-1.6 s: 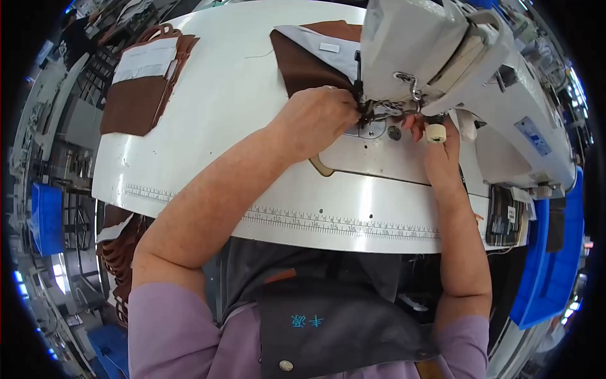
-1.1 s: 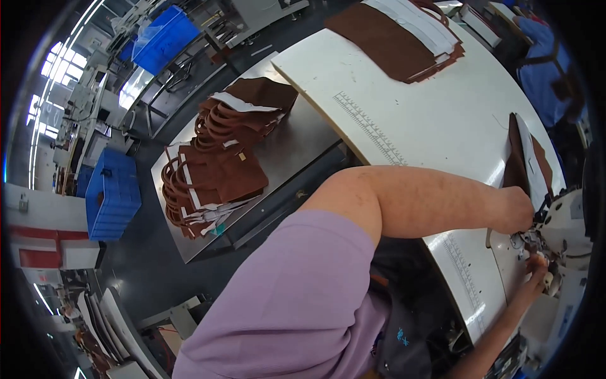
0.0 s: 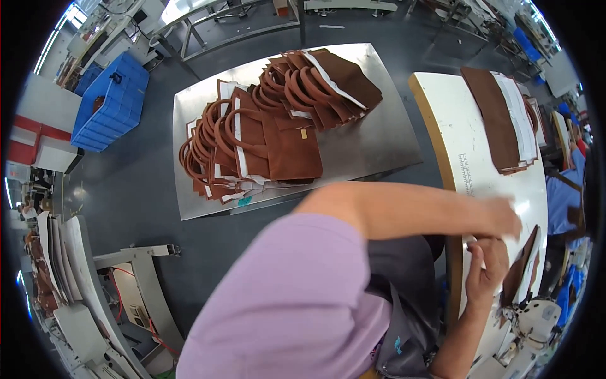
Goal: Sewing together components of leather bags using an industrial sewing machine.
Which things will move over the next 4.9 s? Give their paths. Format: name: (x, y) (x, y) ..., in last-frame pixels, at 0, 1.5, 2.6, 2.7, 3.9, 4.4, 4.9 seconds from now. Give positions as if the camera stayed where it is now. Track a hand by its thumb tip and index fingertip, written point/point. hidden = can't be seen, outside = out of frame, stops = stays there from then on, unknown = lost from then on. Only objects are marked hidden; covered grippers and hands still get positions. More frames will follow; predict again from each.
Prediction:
stack of brown leather bags with handles: (320, 89) (339, 86) (357, 169) (357, 167) (573, 141) (512, 109) (501, 105)
left hand: (502, 240)/(511, 240) (296, 82)/(285, 85) (339, 170)/(338, 160) (342, 169)/(340, 158) unknown
right hand: (478, 244)/(474, 247) (454, 217)/(453, 216) (392, 172)/(373, 167) (390, 172)/(370, 167) (564, 138)/(516, 119) (430, 182)/(447, 156) (490, 167)/(486, 163)

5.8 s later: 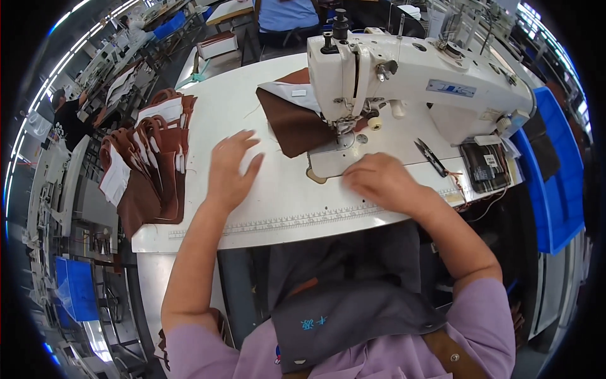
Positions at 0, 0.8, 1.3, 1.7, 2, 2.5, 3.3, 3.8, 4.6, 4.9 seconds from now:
brown leather bag with white lining: (295, 114) (289, 112) (280, 133) (220, 115) (252, 180) (281, 215) (276, 216) (295, 231) (280, 236) (288, 228)
left hand: (251, 158)/(249, 142) (288, 113)/(260, 102) (287, 101)/(267, 96) (227, 121)/(221, 122) (236, 199)/(226, 195) (247, 212)/(254, 178) (225, 191)/(233, 177) (280, 194)/(280, 168) (243, 174)/(234, 184) (253, 162)/(246, 182)
right hand: (350, 192)/(348, 187) (389, 169)/(387, 155) (375, 171)/(375, 162) (363, 168)/(365, 158) (364, 170)/(368, 161) (303, 224)/(300, 197) (304, 224)/(301, 197) (313, 229)/(301, 208) (322, 229)/(309, 211) (352, 220)/(348, 212)

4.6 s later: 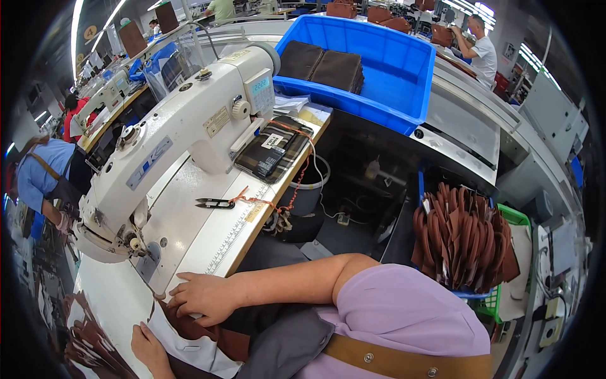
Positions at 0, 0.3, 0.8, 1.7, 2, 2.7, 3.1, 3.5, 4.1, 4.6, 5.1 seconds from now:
brown leather bag with white lining: (189, 346) (180, 340) (224, 334) (194, 319) (192, 320) (199, 327) (204, 322) (205, 323) (202, 326) stops
left hand: (140, 324)/(143, 333) (123, 318)/(136, 331) (175, 305)/(173, 307) (157, 274)/(159, 277) (148, 271)/(155, 273) (178, 293)/(171, 294) (189, 320)/(180, 319) (191, 323)/(185, 324) (189, 324)/(182, 329) (192, 322)/(181, 321) (191, 324)/(182, 323)
right hand: (201, 322)/(184, 317) (196, 306)/(189, 303) (176, 297)/(181, 298) (179, 300)/(175, 285) (180, 305)/(182, 292) (199, 305)/(202, 301) (201, 307)/(203, 300) (199, 305)/(202, 300) (198, 312)/(201, 306) stops

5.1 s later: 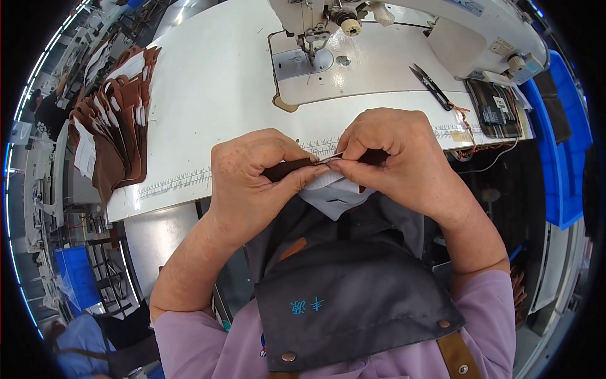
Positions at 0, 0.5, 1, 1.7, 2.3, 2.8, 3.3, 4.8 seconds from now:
brown leather bag with white lining: (329, 189) (323, 193) (321, 200) (327, 165) (329, 146) (329, 139) (327, 139) (322, 135)
left hand: (315, 172)/(307, 163) (317, 180)/(302, 161) (305, 186)/(305, 172) (327, 93)/(321, 86) (312, 105)/(324, 85) (312, 95)/(317, 74) (310, 93)/(317, 72) (308, 89)/(313, 71)
right hand: (342, 166)/(354, 162) (343, 180)/(361, 175) (341, 187)/(353, 178) (350, 90)/(348, 86) (345, 79)/(347, 75) (338, 71)/(346, 64) (339, 69)/(346, 64) (337, 66)/(345, 58)

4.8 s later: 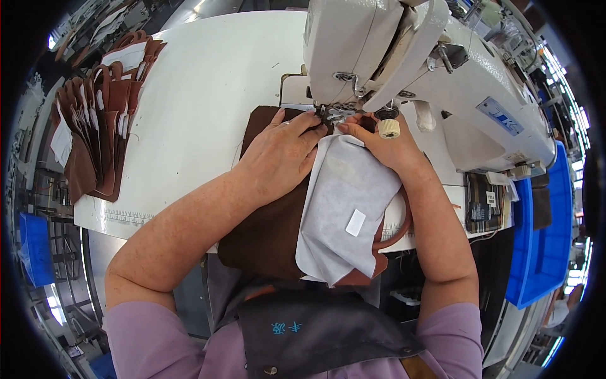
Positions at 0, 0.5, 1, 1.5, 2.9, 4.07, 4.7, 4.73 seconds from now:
brown leather bag with white lining: (311, 201) (255, 155) (254, 141) (253, 138) (256, 129) (252, 123) stops
left hand: (309, 150)/(321, 131) (281, 112)/(310, 106) (306, 172)/(315, 136) (303, 167)/(316, 132) (308, 142)/(313, 133) (304, 131)/(310, 121) (310, 132)/(315, 126) (310, 132)/(315, 127)
right hand: (346, 128)/(356, 121) (331, 149)/(332, 142) (341, 165)/(331, 154) (338, 162)/(332, 149) (344, 146)/(339, 139) (370, 119)/(361, 121) (380, 99)/(362, 119) (381, 98)/(362, 118)

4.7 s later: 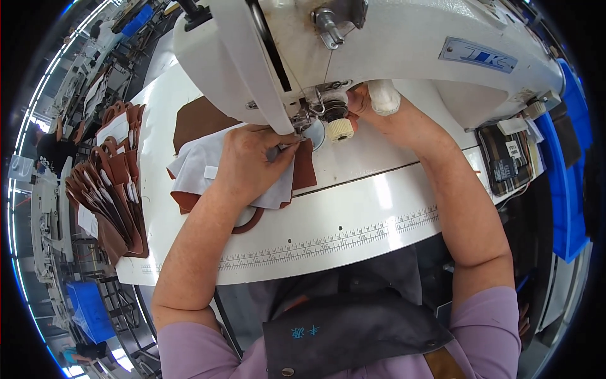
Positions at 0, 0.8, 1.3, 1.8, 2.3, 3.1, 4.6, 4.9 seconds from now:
brown leather bag with white lining: (235, 156) (233, 159) (228, 159) (229, 187) (224, 210) (220, 230) (204, 283) (202, 326)
left hand: (292, 146)/(295, 139) (286, 144)/(288, 135) (266, 137)/(264, 129) (279, 182)/(274, 157) (249, 291)/(233, 248) (176, 218)/(177, 210) (294, 332)/(267, 314) (252, 351)/(231, 349)
right hand: (338, 89)/(332, 116) (333, 110)/(329, 127) (304, 105)/(312, 134) (303, 133)/(318, 138) (325, 134)/(330, 125) (295, 281)/(277, 274) (260, 323)/(259, 319) (275, 371)/(253, 362)

